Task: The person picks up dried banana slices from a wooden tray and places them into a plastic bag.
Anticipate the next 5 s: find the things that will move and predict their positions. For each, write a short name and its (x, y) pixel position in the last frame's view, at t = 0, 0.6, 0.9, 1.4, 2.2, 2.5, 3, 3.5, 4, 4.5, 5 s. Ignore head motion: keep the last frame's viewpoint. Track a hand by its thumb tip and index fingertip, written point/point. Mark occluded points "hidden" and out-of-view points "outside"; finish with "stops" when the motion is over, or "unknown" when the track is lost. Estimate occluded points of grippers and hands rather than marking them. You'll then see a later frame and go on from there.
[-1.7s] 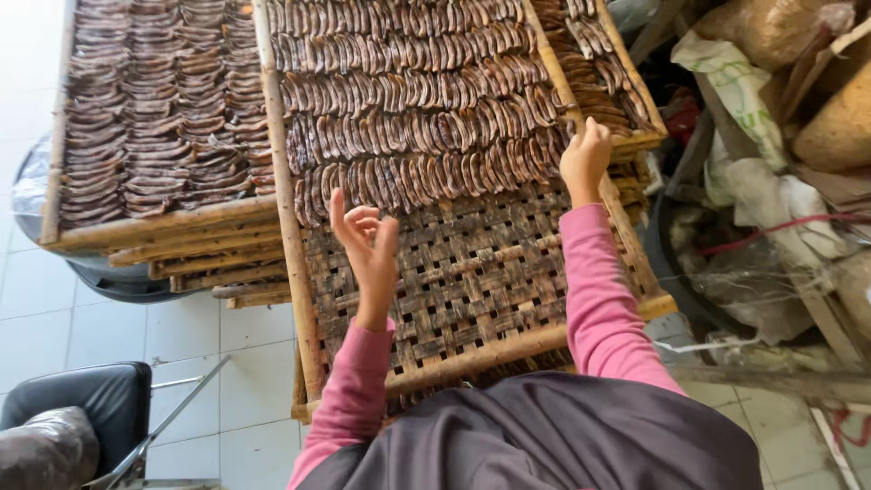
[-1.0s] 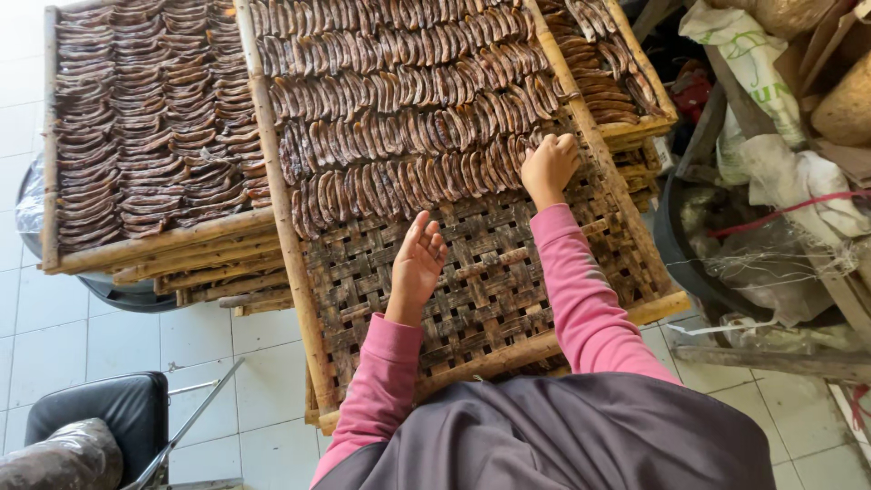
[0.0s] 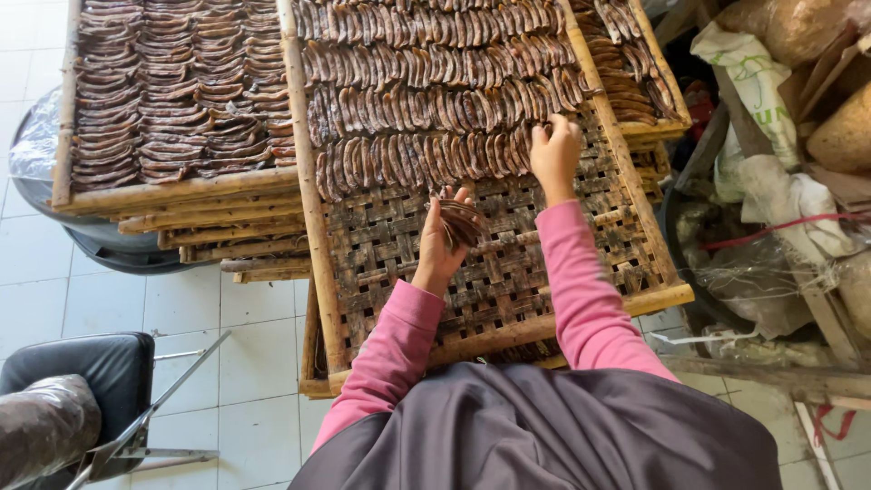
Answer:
bunch of dried banana slices: (459, 222) (467, 227) (468, 226) (478, 223) (462, 238) (460, 244) (428, 278) (317, 373) outside outside outside
left hand: (432, 200)/(451, 186) (449, 205)/(455, 196) (451, 203)/(457, 193) (462, 201)/(465, 192) (451, 218)/(452, 208) (449, 225)/(451, 215) (410, 257)/(414, 247) (280, 355)/(300, 335) outside outside outside
right hand: (530, 130)/(543, 122) (514, 160)/(542, 145) (531, 158)/(551, 127) (503, 155)/(525, 135) (478, 173)/(499, 151) (480, 187)/(498, 161) (490, 222)/(502, 198) (328, 358)/(317, 319) outside outside outside

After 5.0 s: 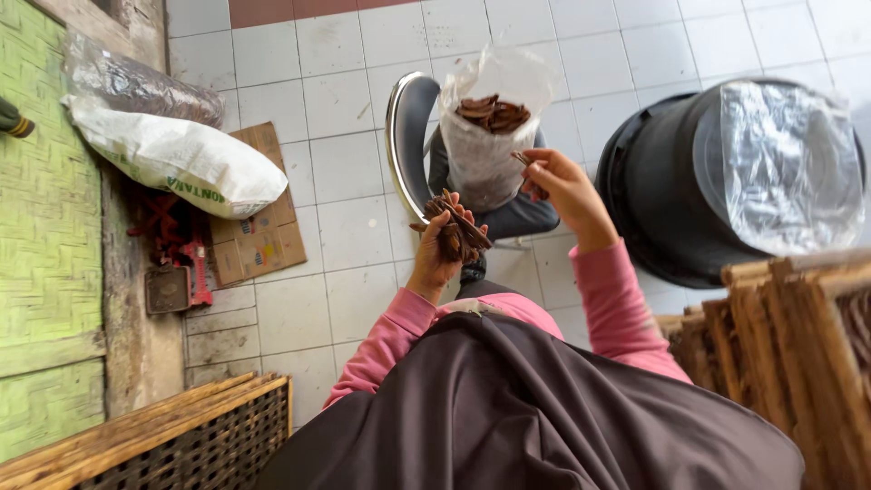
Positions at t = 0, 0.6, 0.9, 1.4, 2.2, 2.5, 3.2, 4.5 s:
bunch of dried banana slices: (453, 229) (426, 99) (437, 74) (466, 63) (465, 64) (455, 61) (463, 58) (463, 66)
left hand: (447, 213)/(454, 195) (418, 83)/(419, 75) (433, 60)/(437, 56) (466, 53)/(476, 53) (465, 55)/(471, 53) (458, 49)/(464, 49) (460, 49)/(470, 50) (470, 54)/(477, 52)
right hand: (531, 169)/(522, 158) (482, 113)/(476, 118) (502, 140)/(491, 141) (497, 112)/(496, 107) (491, 38)/(493, 39) (500, 106)/(503, 97) (517, 131)/(516, 133) (517, 55)/(507, 55)

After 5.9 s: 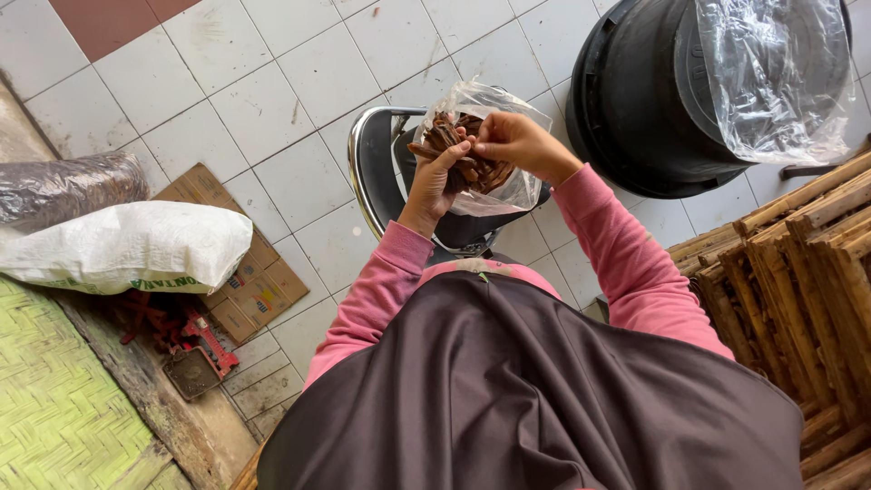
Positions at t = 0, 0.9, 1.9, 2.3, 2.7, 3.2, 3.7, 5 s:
bunch of dried banana slices: (446, 146) (436, 157) (439, 141) (452, 135) (455, 129) (451, 141) (455, 130) (439, 132)
left hand: (461, 145)/(460, 127) (445, 149)/(447, 139) (453, 127)/(451, 124) (470, 139)/(456, 116) (484, 141)/(459, 115) (475, 142)/(454, 125) (484, 144)/(444, 112) (458, 132)/(440, 119)
right hand: (476, 147)/(479, 142) (481, 149)/(478, 148) (474, 142)/(472, 142) (468, 133)/(462, 130) (464, 113)/(462, 105) (468, 140)/(472, 139) (480, 131)/(470, 131) (468, 151)/(461, 136)

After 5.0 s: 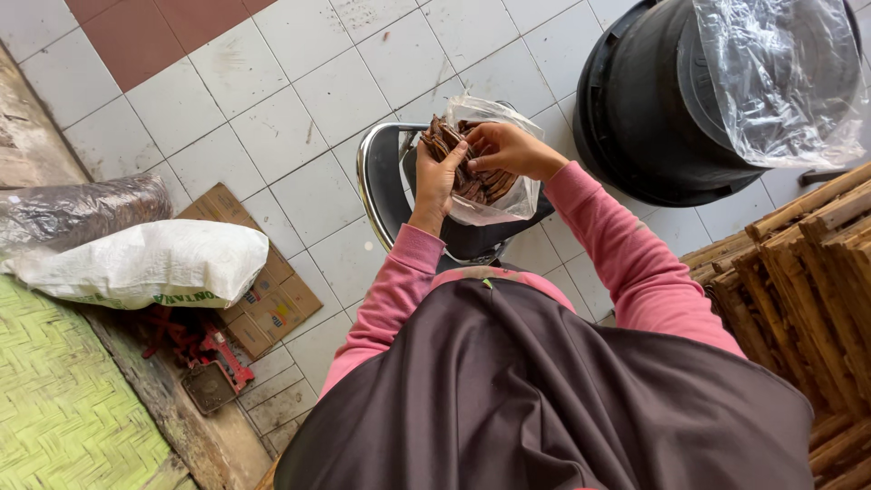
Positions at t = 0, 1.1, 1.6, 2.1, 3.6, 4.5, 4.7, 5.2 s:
bunch of dried banana slices: (445, 144) (435, 150) (436, 144) (425, 150) (435, 140) (419, 146) stops
left hand: (463, 143)/(445, 131) (453, 150)/(433, 136) (457, 148)/(441, 133) (444, 146)/(427, 134) (449, 140)/(435, 123) (428, 154)/(416, 137) (436, 151)/(423, 139) (436, 152)/(422, 139)
right hand: (473, 162)/(465, 147) (485, 139)/(479, 137) (469, 131)/(457, 139) (486, 146)/(480, 137) (459, 126)/(460, 120) (479, 133)/(473, 129) (465, 138)/(459, 133) (480, 148)/(474, 143)

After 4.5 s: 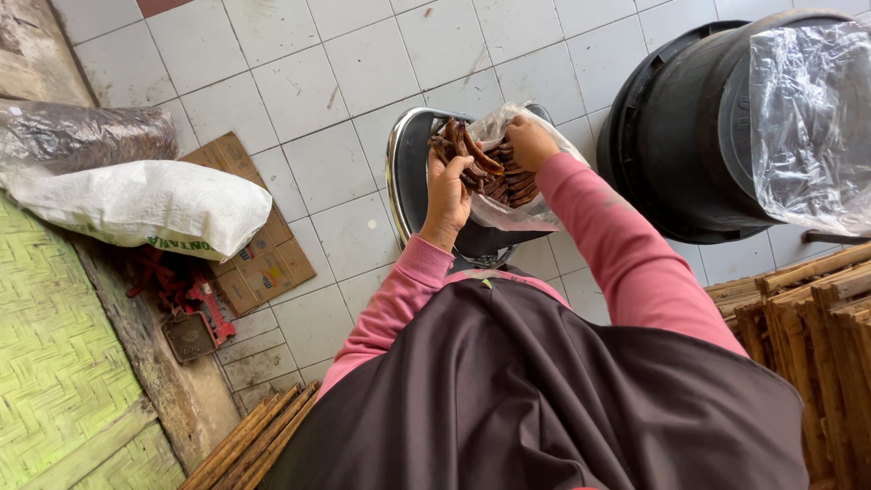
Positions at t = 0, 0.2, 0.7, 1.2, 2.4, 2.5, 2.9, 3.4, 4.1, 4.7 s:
bunch of dried banana slices: (460, 147) (463, 146) (459, 147) (448, 153) (428, 157) (421, 157) (417, 163) (416, 168) stops
left hand: (468, 156)/(459, 138) (476, 155)/(465, 141) (476, 156)/(463, 140) (466, 162)/(455, 146) (437, 144)/(430, 146) (430, 146)/(424, 148) (425, 153)/(420, 157) (423, 155)/(420, 157) (425, 155)/(422, 159) (429, 159)/(424, 162)
right hand: (514, 142)/(508, 138) (505, 146)/(499, 140) (515, 158)/(509, 152) (516, 141)/(516, 132) (516, 141)/(505, 138) (518, 151)/(511, 147) (492, 152)/(485, 142) (477, 177)/(478, 168) (479, 168)/(479, 161) (501, 145)/(507, 136)

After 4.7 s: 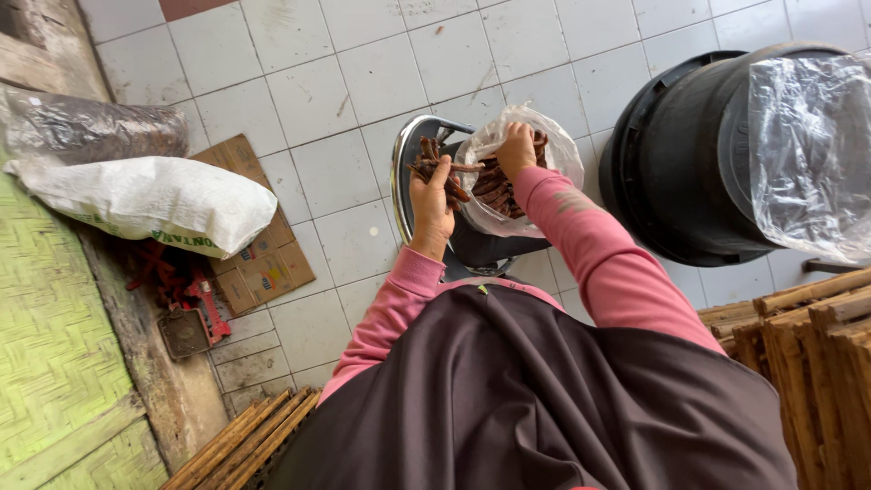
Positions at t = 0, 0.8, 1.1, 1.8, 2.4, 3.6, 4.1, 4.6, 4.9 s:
bunch of dried banana slices: (437, 170) (443, 176) (451, 171) (439, 171) (435, 179) (460, 157) (407, 179) (422, 180) (430, 157)
left hand: (445, 159)/(440, 162) (452, 166)/(446, 170) (465, 167)/(455, 166) (470, 175)/(435, 162) (456, 190)/(430, 167) (470, 168)/(450, 136) (415, 175)/(396, 157) (426, 183)/(406, 158) (450, 166)/(413, 137)
right hand: (514, 152)/(520, 144) (509, 147)/(512, 135) (502, 141)/(504, 135) (513, 180)/(511, 178) (501, 205)/(494, 207) (480, 161)/(477, 146) (474, 182)/(465, 183) (464, 182)/(470, 182) (455, 156)/(449, 149)

